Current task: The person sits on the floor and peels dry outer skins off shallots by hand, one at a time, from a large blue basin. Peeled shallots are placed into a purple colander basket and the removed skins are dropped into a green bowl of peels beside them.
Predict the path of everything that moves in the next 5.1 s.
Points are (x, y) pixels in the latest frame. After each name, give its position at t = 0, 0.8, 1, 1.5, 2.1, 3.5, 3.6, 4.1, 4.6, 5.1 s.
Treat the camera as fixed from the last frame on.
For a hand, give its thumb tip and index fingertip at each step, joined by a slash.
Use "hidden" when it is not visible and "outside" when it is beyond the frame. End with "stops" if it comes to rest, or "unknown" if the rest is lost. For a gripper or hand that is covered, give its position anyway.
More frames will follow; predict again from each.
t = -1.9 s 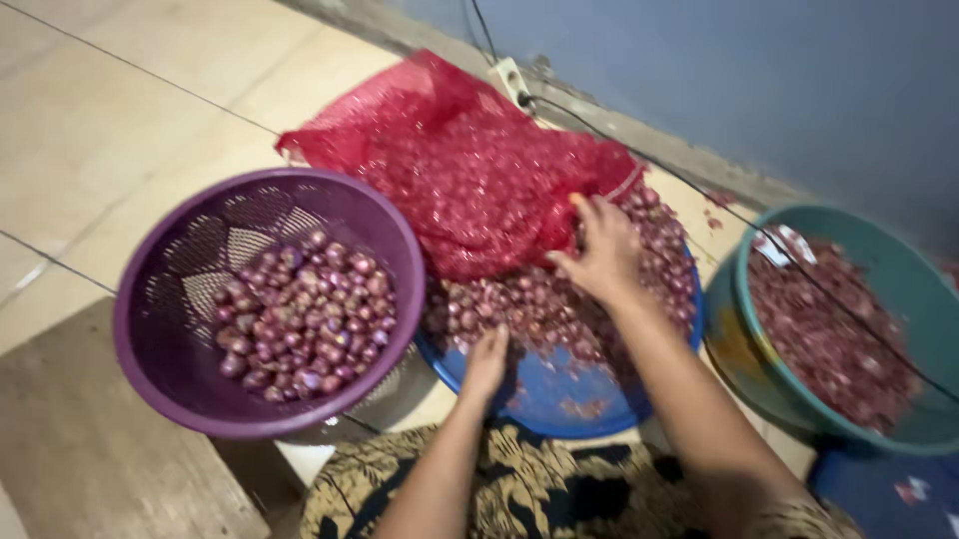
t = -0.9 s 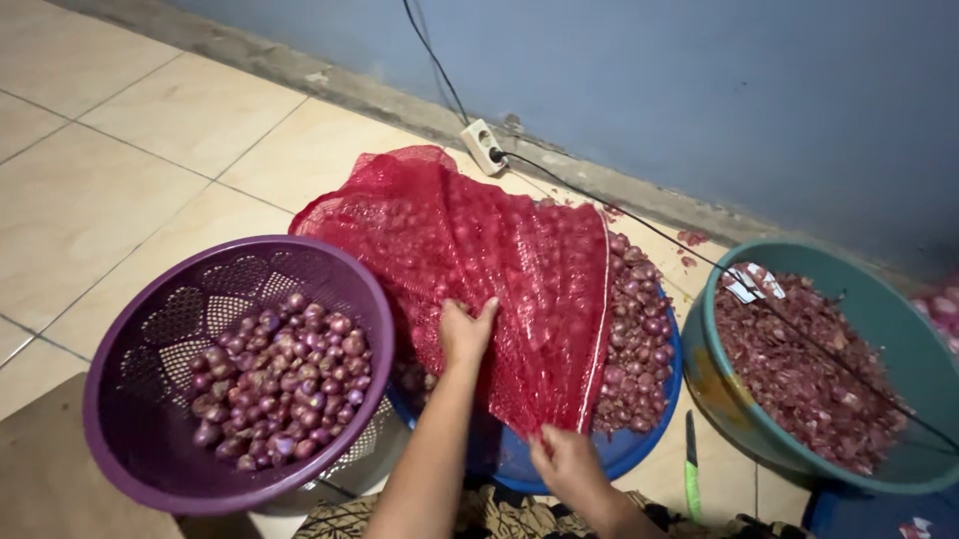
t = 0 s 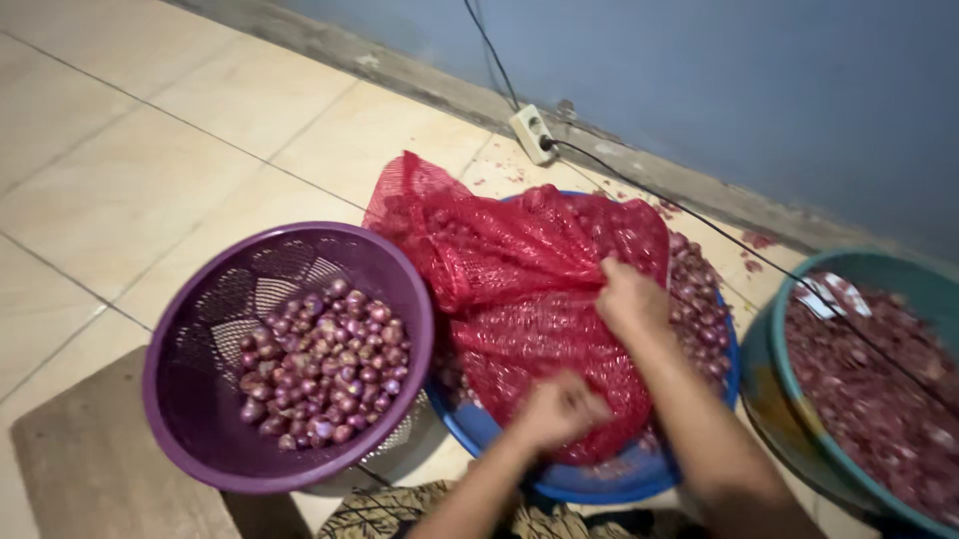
red mesh sack: (524, 299) (541, 311) (547, 312) (545, 319) (581, 318) (616, 322) (617, 319) (632, 286) (593, 291) (590, 317)
left hand: (601, 411)/(584, 405) (613, 345)/(628, 335) (661, 422)/(679, 420) (567, 396)/(577, 392) (502, 281)/(477, 249) (572, 358)/(540, 306) (562, 414)/(492, 331) (545, 357)/(519, 290) (587, 295)/(570, 234) (536, 295)/(513, 263)
right hand: (612, 286)/(608, 272) (640, 389)/(640, 358) (670, 367)/(663, 325) (549, 295)/(541, 278) (674, 321)/(671, 297) (673, 272)/(648, 258) (690, 252)/(666, 237) (677, 243)/(654, 227) (646, 245)/(626, 229) (611, 265)/(587, 246)

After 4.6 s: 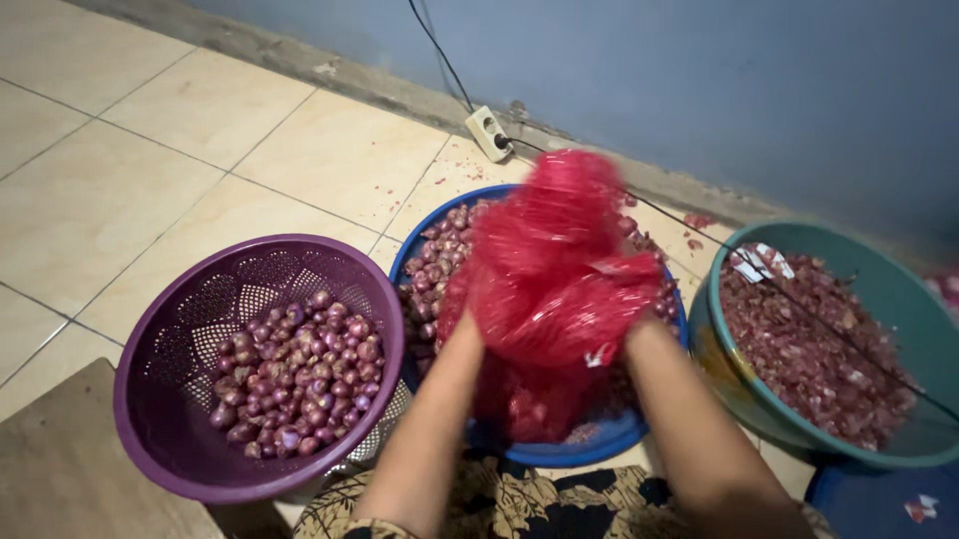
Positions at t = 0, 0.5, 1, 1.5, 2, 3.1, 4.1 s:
red mesh sack: (554, 284) (554, 309) (564, 220) (604, 183) (633, 161) (689, 104) (653, 187)
left hand: (546, 287)/(527, 230) (498, 290)/(474, 261) (519, 321)/(449, 290) (491, 313)/(454, 268) (537, 352)/(482, 282) (488, 212)/(498, 165) (564, 146)/(577, 124)
right hand: (597, 237)/(579, 223) (566, 258)/(544, 241) (582, 201)/(562, 182) (624, 148)/(607, 132) (638, 132)/(619, 119) (762, 88)/(750, 78) (660, 188)/(637, 173)

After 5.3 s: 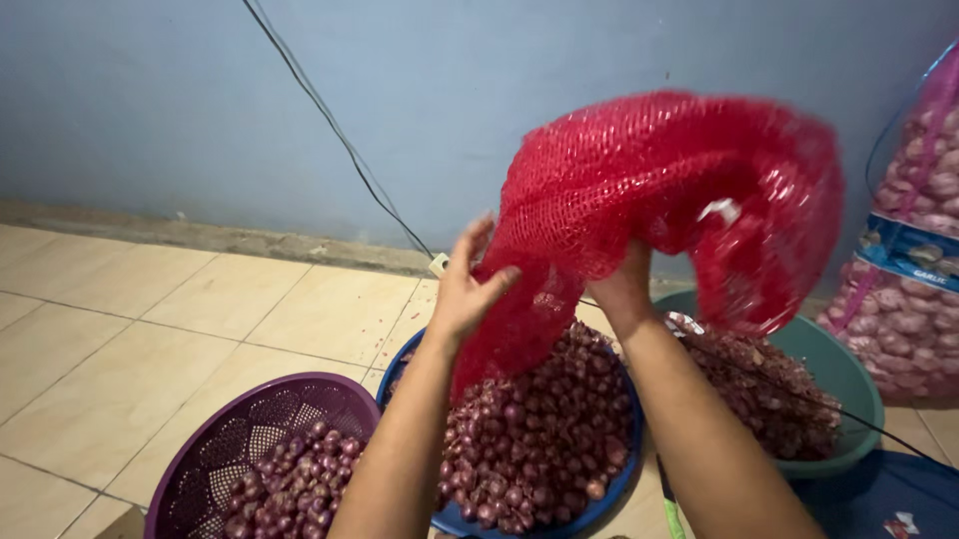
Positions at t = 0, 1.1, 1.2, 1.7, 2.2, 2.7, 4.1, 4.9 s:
red mesh sack: (644, 202) (519, 331) (522, 346) (660, 255) (957, 361) (899, 436) stops
green-handled knife: (668, 502) (668, 502) (668, 502) (668, 502) (668, 502) (668, 502) hidden (568, 486)
left hand: (501, 270)/(504, 248) (495, 268)/(498, 251) (516, 287)/(517, 263) (535, 304)/(528, 274) (534, 337)/(530, 320) (531, 371)/(526, 359) (519, 445)/(517, 442) (512, 457)/(519, 438)
right hand: (576, 223)/(582, 205) (530, 299)/(549, 220) (529, 284)/(522, 246) (717, 229)/(716, 216) outside (624, 411)/(622, 381) (663, 478)/(669, 459) (562, 467)/(561, 449)

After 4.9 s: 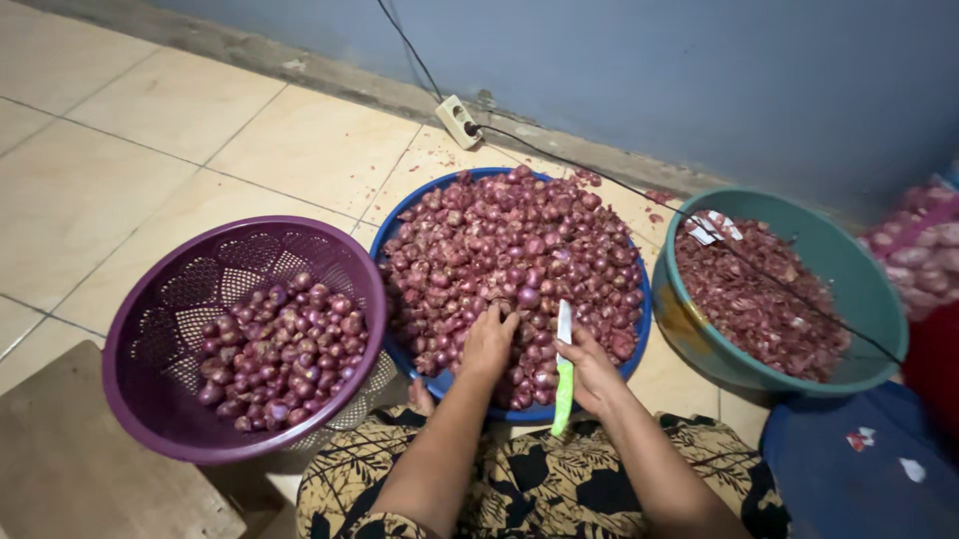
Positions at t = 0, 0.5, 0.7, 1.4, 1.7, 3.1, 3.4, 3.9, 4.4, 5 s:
green-handled knife: (563, 364) (554, 334) (533, 327) (517, 333) hidden hidden hidden hidden hidden hidden
left hand: (503, 327)/(513, 311) (506, 338)/(509, 325) (499, 336)/(495, 320) (507, 344)/(502, 335) (519, 354)/(513, 342) (506, 339)/(510, 336) (505, 339)/(507, 329) stops
right hand: (556, 344)/(556, 326) (518, 332)/(518, 326) (534, 328)/(527, 314) (524, 347)/(523, 335) (525, 342)/(527, 339) (531, 353)/(521, 342) (537, 345)/(526, 336) (539, 345)/(531, 332) (536, 344)/(524, 332) (540, 347)/(532, 332)

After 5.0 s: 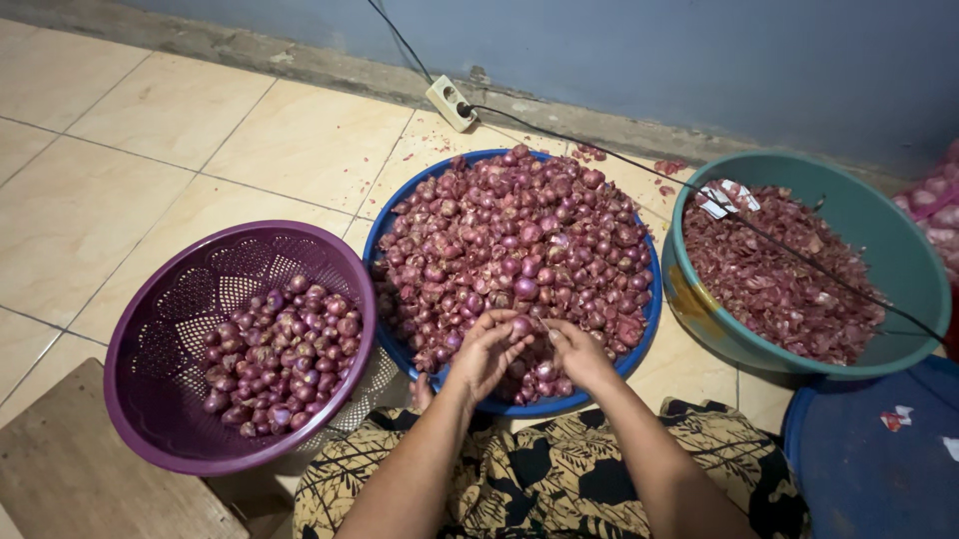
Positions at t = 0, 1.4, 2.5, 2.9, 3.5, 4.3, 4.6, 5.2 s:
purple shallot: (520, 326) (519, 324) (525, 330) (529, 344) hidden hidden hidden hidden
left hand: (509, 324)/(512, 312) (524, 333)/(512, 318) (520, 331)/(520, 327) (545, 352)/(535, 343) (400, 317)/(381, 297) (511, 337)/(518, 338) (514, 340)/(511, 330) (513, 338)/(507, 333)
right hand: (549, 332)/(541, 317) (537, 339)/(536, 315) (539, 338)/(536, 317) (542, 318)/(543, 304) (537, 324)/(531, 308) (517, 340)/(517, 333) (532, 329)/(526, 316) (526, 345)/(525, 330)

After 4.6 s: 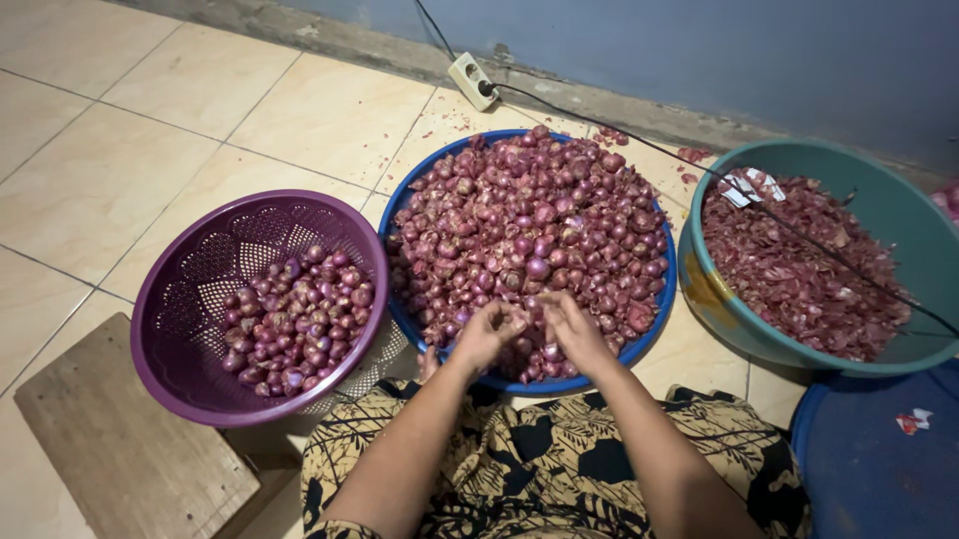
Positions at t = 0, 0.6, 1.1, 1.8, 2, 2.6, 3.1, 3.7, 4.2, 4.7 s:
green-handled knife: hidden hidden (553, 299) (528, 297) (534, 302) (549, 314) (562, 324) (572, 319) (572, 318) (530, 302)
purple shallot: (512, 317) (522, 317) (524, 308) (522, 308) (522, 308) (524, 311) (531, 313) (539, 319) (542, 321) (524, 309)
left hand: (526, 321)/(524, 312) (525, 319)/(520, 314) (521, 318)/(522, 299) (518, 316)/(514, 291) (516, 315)/(514, 293) (518, 316)/(518, 296) (528, 324)/(524, 298) (527, 326)/(531, 309) (528, 330)/(528, 304) (519, 312)/(520, 304)

